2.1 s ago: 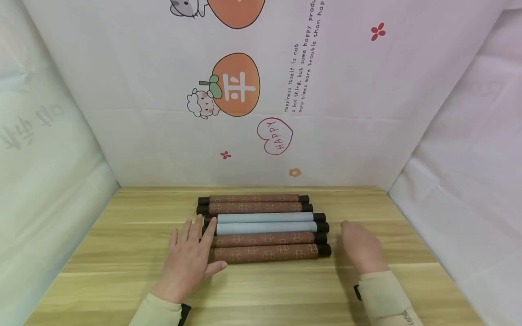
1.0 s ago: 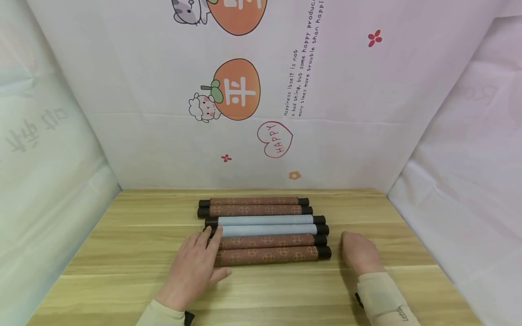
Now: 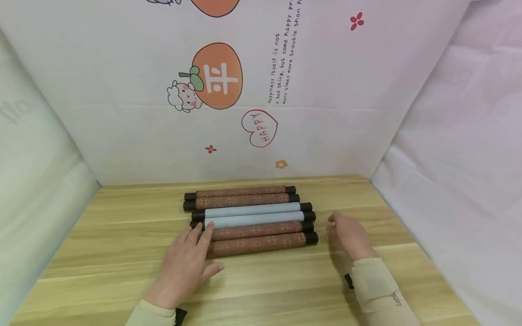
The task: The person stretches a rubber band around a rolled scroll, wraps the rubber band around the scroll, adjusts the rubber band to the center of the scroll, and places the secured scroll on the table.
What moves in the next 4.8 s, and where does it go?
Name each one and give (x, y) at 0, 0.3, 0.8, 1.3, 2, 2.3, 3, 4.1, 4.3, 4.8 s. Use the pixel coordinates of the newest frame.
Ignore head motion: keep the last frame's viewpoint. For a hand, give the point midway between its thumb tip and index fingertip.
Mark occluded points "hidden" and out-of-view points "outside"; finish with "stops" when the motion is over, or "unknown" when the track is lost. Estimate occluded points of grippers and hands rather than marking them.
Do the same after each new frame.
thin yellow rubber band: hidden hidden hidden hidden (261, 237) (256, 239) (257, 236) (267, 238) (269, 239) (275, 241)
left hand: (223, 243) (225, 244) (231, 242) (250, 244) (267, 238) (259, 238) (251, 236) (265, 239) (269, 243) (272, 244)
right hand: (336, 225) (338, 222) (330, 213) (306, 215) (267, 231) (268, 231) (273, 234) (283, 236) (283, 234) (286, 230)

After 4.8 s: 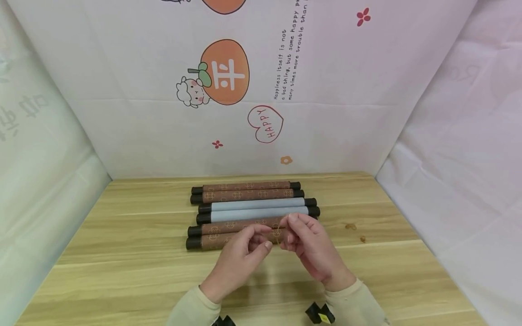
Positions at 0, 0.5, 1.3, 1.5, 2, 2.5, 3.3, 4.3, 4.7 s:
brown patterned rolled scroll: (254, 234) (254, 234) (254, 232) (255, 232) (254, 237) (252, 239) (247, 240) (237, 243) (237, 243)
thin yellow rubber band: (279, 233) (307, 226) (315, 225) (315, 225) (319, 225) (318, 225) (318, 228) (322, 226) (310, 226)
left hand: (276, 237) (271, 233) (268, 238) (267, 237) (267, 242) (267, 242) (262, 240) (253, 237) (258, 241)
right hand: (291, 222) (305, 209) (315, 207) (316, 206) (321, 206) (321, 207) (318, 209) (323, 214) (309, 223)

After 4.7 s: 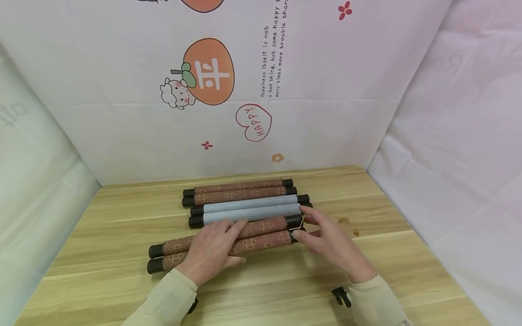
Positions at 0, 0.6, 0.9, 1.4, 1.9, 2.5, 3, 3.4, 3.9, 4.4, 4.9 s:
brown patterned rolled scroll: (229, 244) (232, 245) (230, 247) (227, 251) (225, 253) (227, 251) (228, 251) (223, 252) (221, 252) (219, 249) (210, 244)
thin yellow rubber band: (302, 223) (290, 237) (289, 238) (285, 242) (284, 247) (278, 238) (276, 235) (270, 237) (269, 237) (269, 240) (263, 235)
left hand: (251, 240) (254, 243) (259, 244) (278, 245) (273, 251) (265, 243) (261, 237) (260, 234) (260, 231) (262, 228) (252, 221)
right hand: (301, 219) (288, 232) (287, 237) (283, 243) (283, 246) (287, 241) (267, 254) (267, 261) (277, 264) (286, 280) (289, 280)

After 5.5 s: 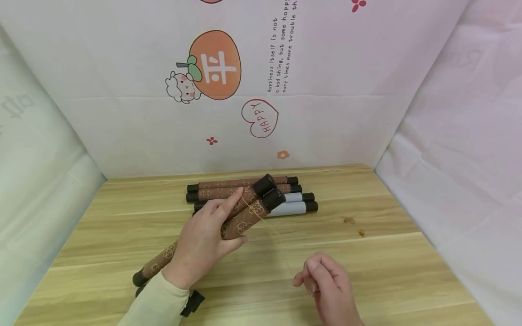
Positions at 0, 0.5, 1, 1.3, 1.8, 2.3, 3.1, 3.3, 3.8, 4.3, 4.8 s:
brown patterned rolled scroll: (210, 238) (217, 237) (222, 243) (222, 248) (217, 250) (207, 252) (196, 253) (195, 253) (202, 259) (208, 264) (215, 266)
thin yellow rubber band: (267, 224) (261, 222) (274, 245) (270, 250) (273, 253) (268, 250) (277, 248) (274, 251) (276, 259) (278, 264) (277, 266)
left hand: (251, 216) (254, 221) (261, 234) (259, 244) (254, 247) (255, 246) (264, 242) (265, 245) (269, 254) (270, 259) (268, 266)
right hand: (314, 269) (317, 252) (309, 238) (301, 236) (300, 234) (295, 229) (277, 233) (276, 237) (278, 239) (282, 241) (285, 249)

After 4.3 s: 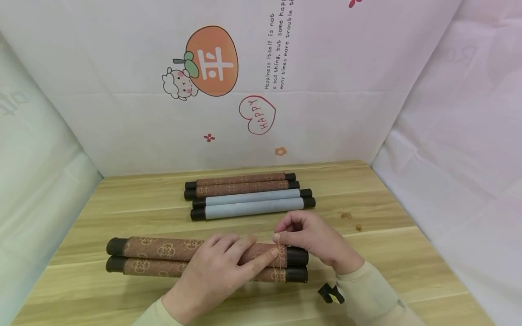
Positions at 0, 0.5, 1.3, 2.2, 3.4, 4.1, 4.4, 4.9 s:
brown patterned rolled scroll: (208, 260) (215, 263) (212, 263) (200, 261) (203, 264) (206, 266) (210, 264) (221, 256)
thin yellow rubber band: (277, 259) (276, 262) (273, 250) (263, 243) hidden hidden hidden hidden
left hand: (269, 254) (267, 261) (262, 256) (252, 250) (255, 251) (258, 252) (256, 252) (237, 250)
right hand: (281, 236) (283, 245) (279, 245) (291, 236) (269, 249) (262, 252) (264, 251) (272, 251)

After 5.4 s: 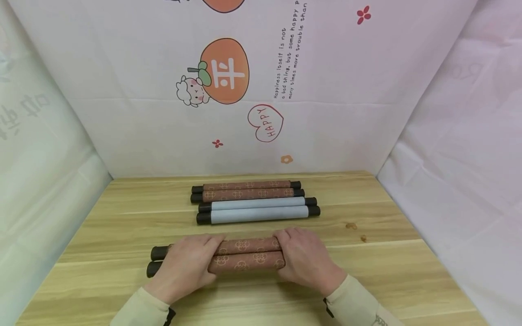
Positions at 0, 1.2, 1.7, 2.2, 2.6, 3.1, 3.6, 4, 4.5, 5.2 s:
right hand: (284, 252) (289, 248) (287, 248) (282, 251) (281, 253) (280, 255) (269, 257) (272, 256) (286, 252) (283, 257)

